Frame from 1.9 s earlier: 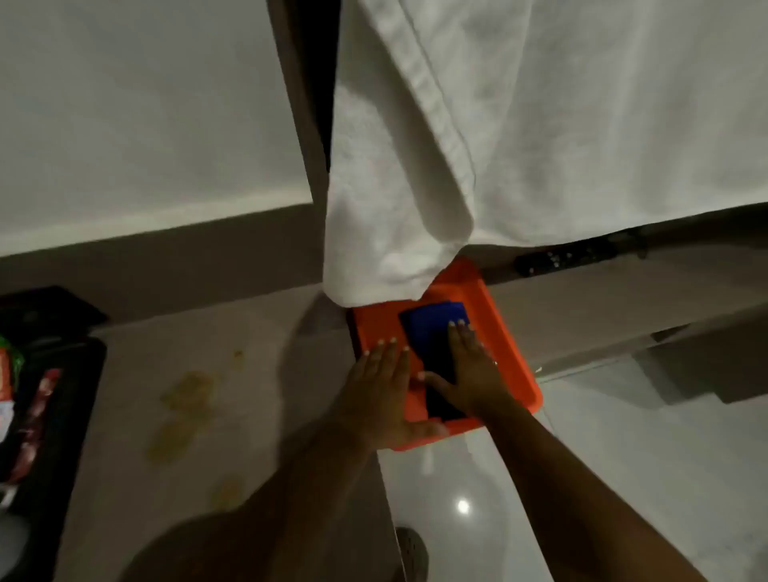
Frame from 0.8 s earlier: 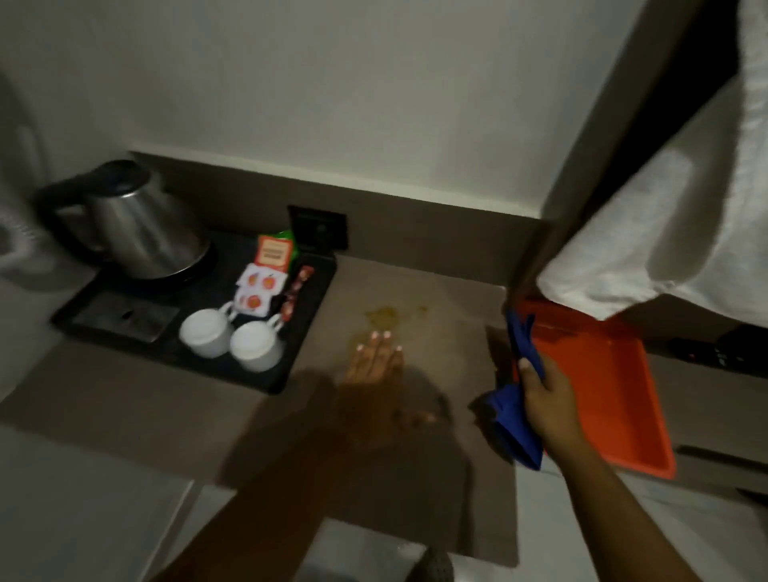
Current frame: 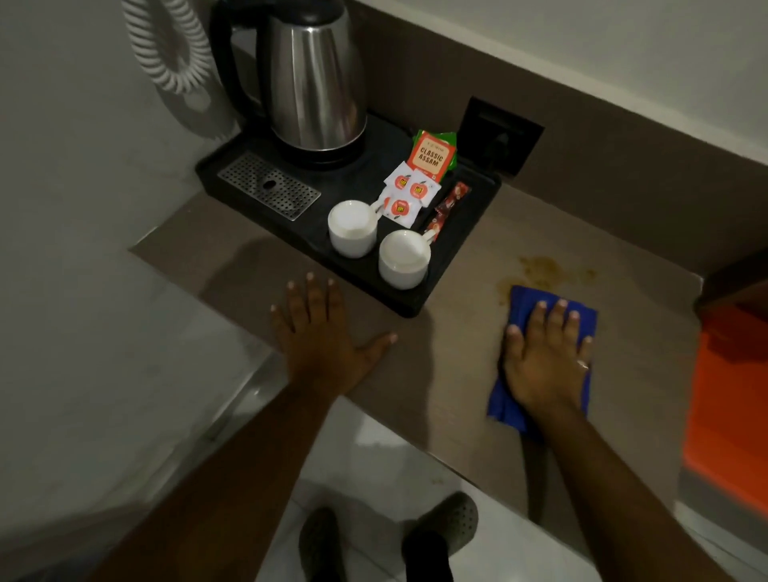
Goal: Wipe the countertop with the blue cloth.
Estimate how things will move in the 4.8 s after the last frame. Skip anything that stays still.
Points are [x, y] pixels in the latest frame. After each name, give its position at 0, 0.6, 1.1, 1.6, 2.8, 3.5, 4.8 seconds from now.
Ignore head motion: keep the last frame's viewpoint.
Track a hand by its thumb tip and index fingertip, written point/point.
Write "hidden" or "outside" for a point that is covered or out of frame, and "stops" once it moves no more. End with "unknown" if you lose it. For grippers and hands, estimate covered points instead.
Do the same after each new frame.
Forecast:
blue cloth: [542, 358] [590, 386] [608, 417] [504, 423] [623, 322] [562, 251] [505, 301]
left hand: [393, 333]/[329, 283] [383, 324]/[318, 275] stops
right hand: [516, 327]/[545, 303] [567, 356]/[609, 342] [584, 389]/[608, 355] [468, 397]/[489, 355] [605, 300]/[621, 276] [543, 235]/[558, 212] [490, 279]/[529, 267]

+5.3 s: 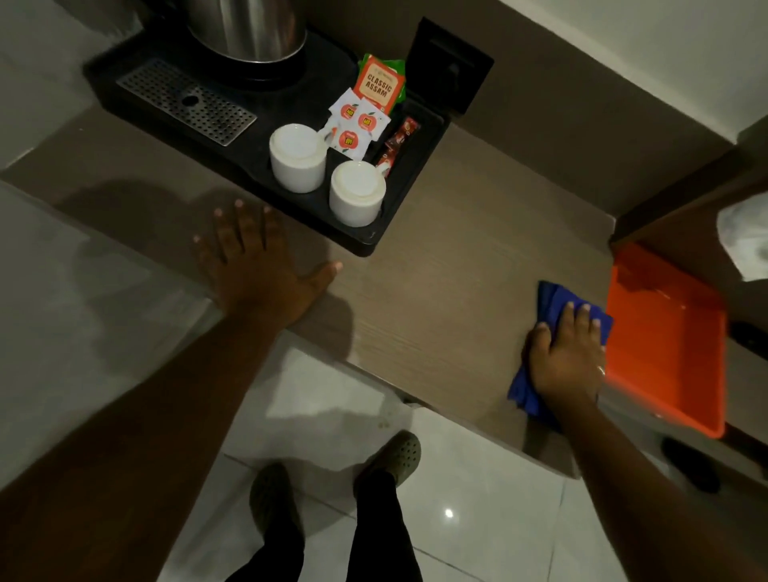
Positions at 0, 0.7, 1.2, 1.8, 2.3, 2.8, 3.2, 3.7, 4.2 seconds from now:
blue cloth: [559, 350] [554, 386] [428, 363] [492, 307] [535, 345] [464, 315] [569, 324] [538, 332] [545, 217]
right hand: [544, 325]/[573, 307] [536, 357]/[566, 334] [403, 351]/[419, 306] [473, 279]/[507, 260] [516, 321]/[537, 292] [436, 300]/[451, 262] [552, 295]/[589, 288] [515, 316]/[533, 282] [525, 194]/[551, 184]

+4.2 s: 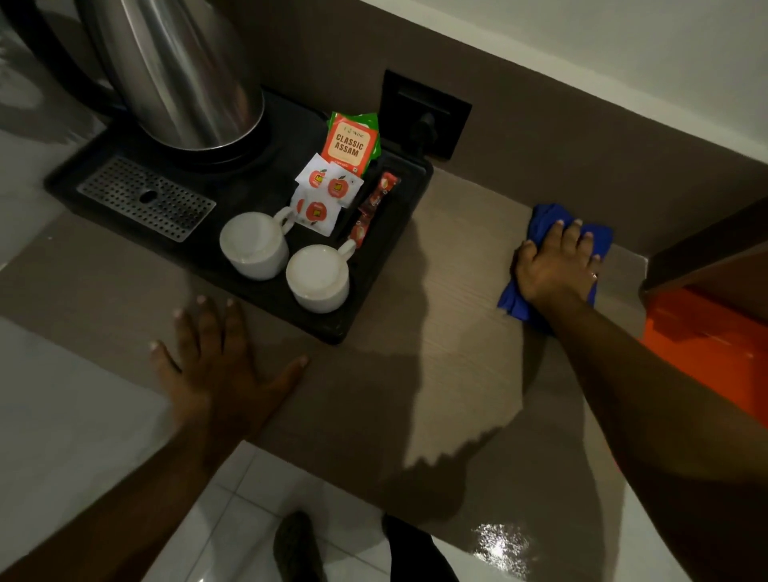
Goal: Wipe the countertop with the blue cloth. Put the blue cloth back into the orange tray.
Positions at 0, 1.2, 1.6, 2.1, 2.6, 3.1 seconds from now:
blue cloth: [556, 266] [487, 493] [581, 452] [562, 471] [575, 392] outside
left hand: [301, 356]/[225, 299] [300, 361]/[227, 310] [300, 360]/[227, 307] [299, 358]/[227, 311] [297, 367]/[233, 322] [742, 478]/[711, 364]
right hand: [528, 244]/[561, 226] [453, 472]/[472, 416] [559, 419]/[596, 393] [533, 438]/[565, 399] [568, 365]/[584, 336] outside

